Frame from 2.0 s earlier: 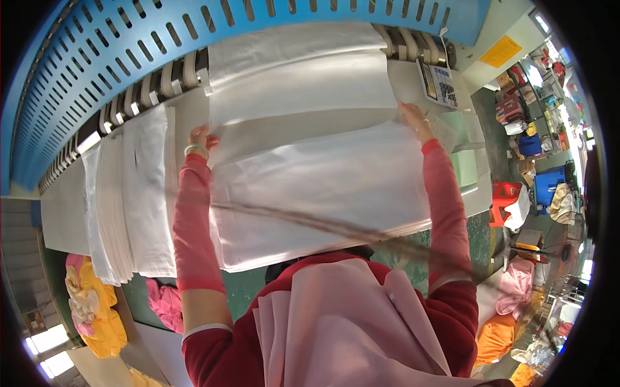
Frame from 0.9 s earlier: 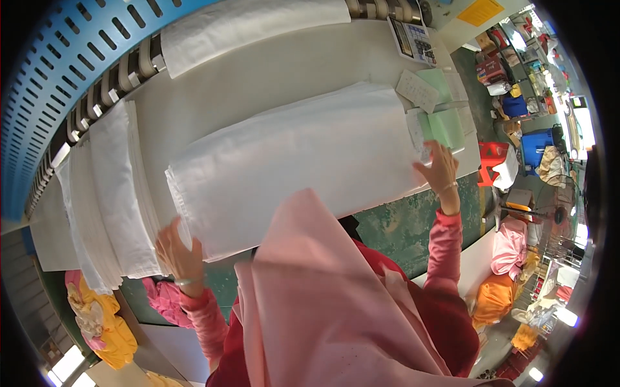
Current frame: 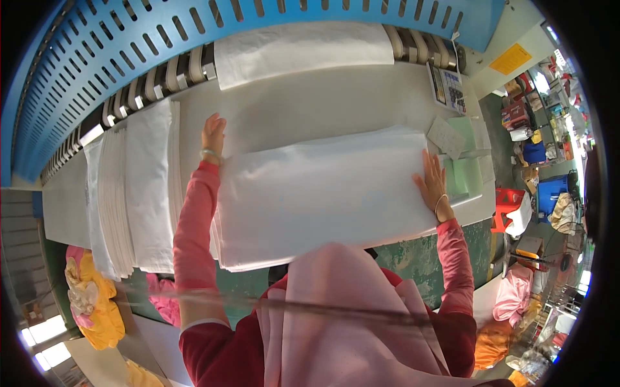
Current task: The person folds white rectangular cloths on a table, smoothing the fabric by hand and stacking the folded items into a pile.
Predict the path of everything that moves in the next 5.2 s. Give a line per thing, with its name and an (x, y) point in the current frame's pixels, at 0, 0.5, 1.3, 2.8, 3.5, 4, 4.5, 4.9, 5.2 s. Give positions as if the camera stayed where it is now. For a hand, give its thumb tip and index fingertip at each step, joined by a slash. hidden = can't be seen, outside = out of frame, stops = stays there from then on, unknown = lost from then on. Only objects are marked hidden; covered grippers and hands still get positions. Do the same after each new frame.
white rectangular cloth: (302, 48) (303, 50) (295, 128) (332, 186) (332, 186) (332, 186) (332, 186) (332, 186) hidden
white rectangular cloth: hidden hidden hidden hidden (326, 54) (326, 54) (322, 92) (332, 126) (318, 186)
left hand: (223, 121)/(213, 112) (230, 88)/(228, 91) (144, 176)/(145, 160) (248, 223)/(221, 198) (236, 214)/(200, 199) (220, 115)/(211, 112) (211, 113)/(209, 114) (146, 192)/(144, 178) (214, 249)/(212, 238)
right hand: (414, 176)/(427, 152) (416, 161)/(424, 137) (427, 99)/(426, 96) (414, 182)/(431, 159) (415, 177)/(423, 178) (410, 99)/(412, 101) (417, 92)/(417, 96) (468, 145)/(471, 129) (429, 214)/(438, 197)

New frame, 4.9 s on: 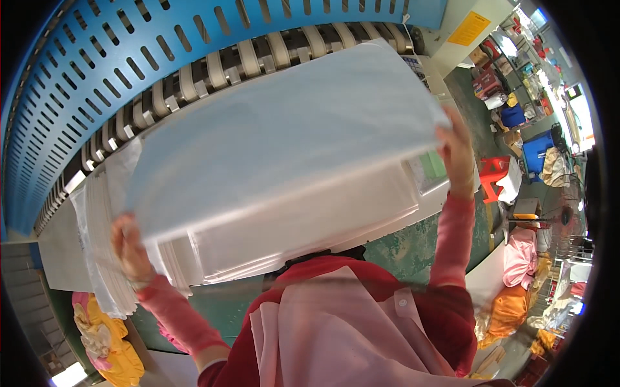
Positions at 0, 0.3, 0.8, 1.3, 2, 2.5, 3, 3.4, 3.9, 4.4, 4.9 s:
white rectangular cloth: (291, 137) (296, 195) (296, 190) (296, 190) (296, 190) (296, 190) hidden hidden hidden hidden hidden
bundle of white cloths: (121, 179) (121, 179) (121, 179) (121, 179) (137, 236) (154, 275) (223, 182) (291, 203) (292, 200) (292, 192) (292, 192)
left hand: (130, 231)/(126, 218) (205, 274)/(201, 264) (241, 238)/(215, 218) (189, 260)/(164, 265) (176, 291)/(179, 287) (183, 360)/(184, 353) (147, 292)/(140, 266) (201, 266)/(202, 254) (198, 263)/(175, 245) (254, 252)/(230, 226) (257, 247)/(234, 221)
right hand: (440, 128)/(440, 110) (413, 204)/(419, 185) (361, 195)/(361, 163) (386, 179)/(389, 155) (185, 187)/(186, 181) (155, 186)/(160, 185) (441, 144)/(451, 122) (412, 184)/(419, 179) (418, 190)/(426, 178) (375, 159)/(381, 133) (391, 122)/(394, 100)

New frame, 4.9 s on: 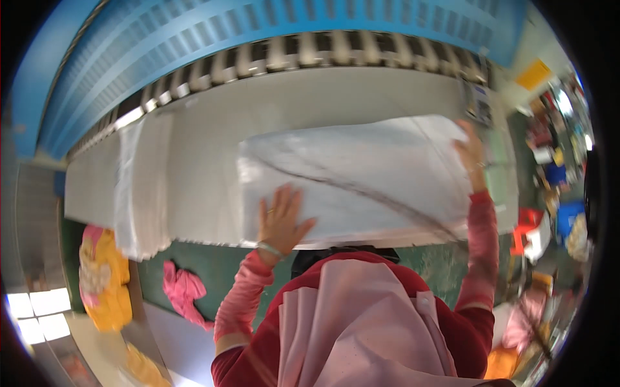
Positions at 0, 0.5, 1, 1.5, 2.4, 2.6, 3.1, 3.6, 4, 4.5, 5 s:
white rectangular cloth: hidden hidden hidden (353, 46) (357, 95) (363, 84) (361, 181) (352, 174) stops
left hand: (313, 221)/(298, 191) (319, 220)/(302, 191) (301, 222)/(284, 195) (221, 130)/(227, 128) (262, 97)/(260, 101) (214, 84)/(215, 82) (242, 226)/(243, 209) (293, 212)/(277, 182) (279, 223)/(266, 194) (268, 236)/(264, 210) (217, 250)/(214, 243)
right hand: (454, 141)/(460, 122) (438, 160)/(447, 137) (446, 202)/(459, 179) (474, 175)/(480, 163) (448, 97)/(449, 100) (485, 89)/(483, 92) (460, 221)/(466, 222) (425, 194)/(433, 165) (442, 188)/(447, 168) (474, 212)/(478, 197) (476, 215)/(479, 202)

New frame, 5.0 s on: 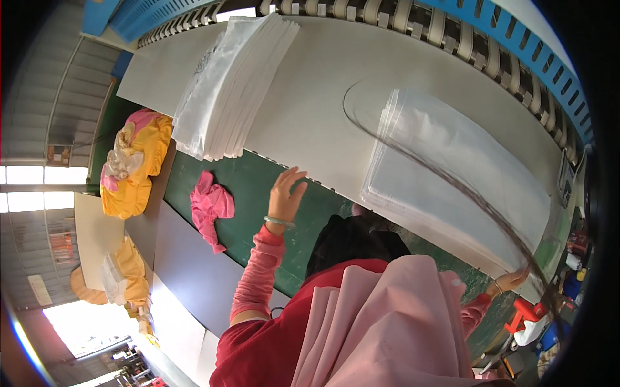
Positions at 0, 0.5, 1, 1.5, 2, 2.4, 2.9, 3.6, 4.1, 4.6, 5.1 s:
left hand: (305, 183)/(305, 174) (213, 146)/(203, 130) (194, 150)/(207, 132) (211, 149)/(209, 139) (212, 143)/(221, 143) (212, 147)/(214, 146) (212, 150)/(220, 144) (213, 159)/(218, 149) (217, 162)/(222, 152) stops
right hand: (525, 272)/(530, 263) (475, 259)/(484, 259) (470, 238)/(475, 245) (470, 242)/(469, 249) (469, 244)/(474, 251) (469, 243)/(473, 250) stops

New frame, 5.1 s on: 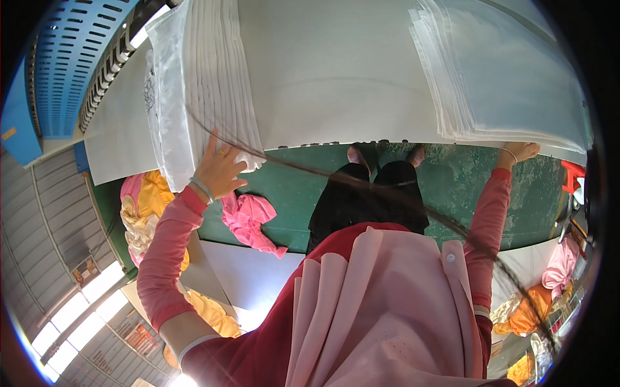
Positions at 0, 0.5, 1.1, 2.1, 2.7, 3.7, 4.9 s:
left hand: (243, 185)/(243, 168) (250, 181)/(250, 162) (249, 184)/(249, 165) (253, 183)/(256, 163) (267, 180)/(261, 164) (463, 57)/(451, 30) outside
right hand: (531, 133)/(530, 138) (531, 133)/(532, 138) (531, 133)/(530, 137) (530, 133)/(532, 137) (527, 136)/(533, 138) (556, 171)/(563, 167) (529, 21)/(529, 25)

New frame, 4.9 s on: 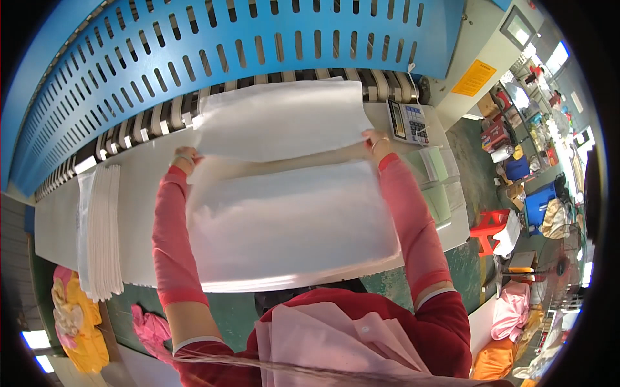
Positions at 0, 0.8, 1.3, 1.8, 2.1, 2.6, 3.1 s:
white rectangular cloth: (281, 121) (288, 224) stops
left hand: (191, 151)/(190, 151) (165, 276)/(168, 270) (166, 262)/(159, 250) (198, 257)/(179, 239) (249, 261)/(233, 242) (402, 255)/(394, 230) (416, 250)/(412, 239)
right hand: (362, 128)/(364, 132) (396, 244)/(402, 219) (396, 235)/(404, 214) (367, 229)/(377, 199) (380, 235)/(386, 209) (447, 189)/(447, 179) (443, 196)/(445, 181)

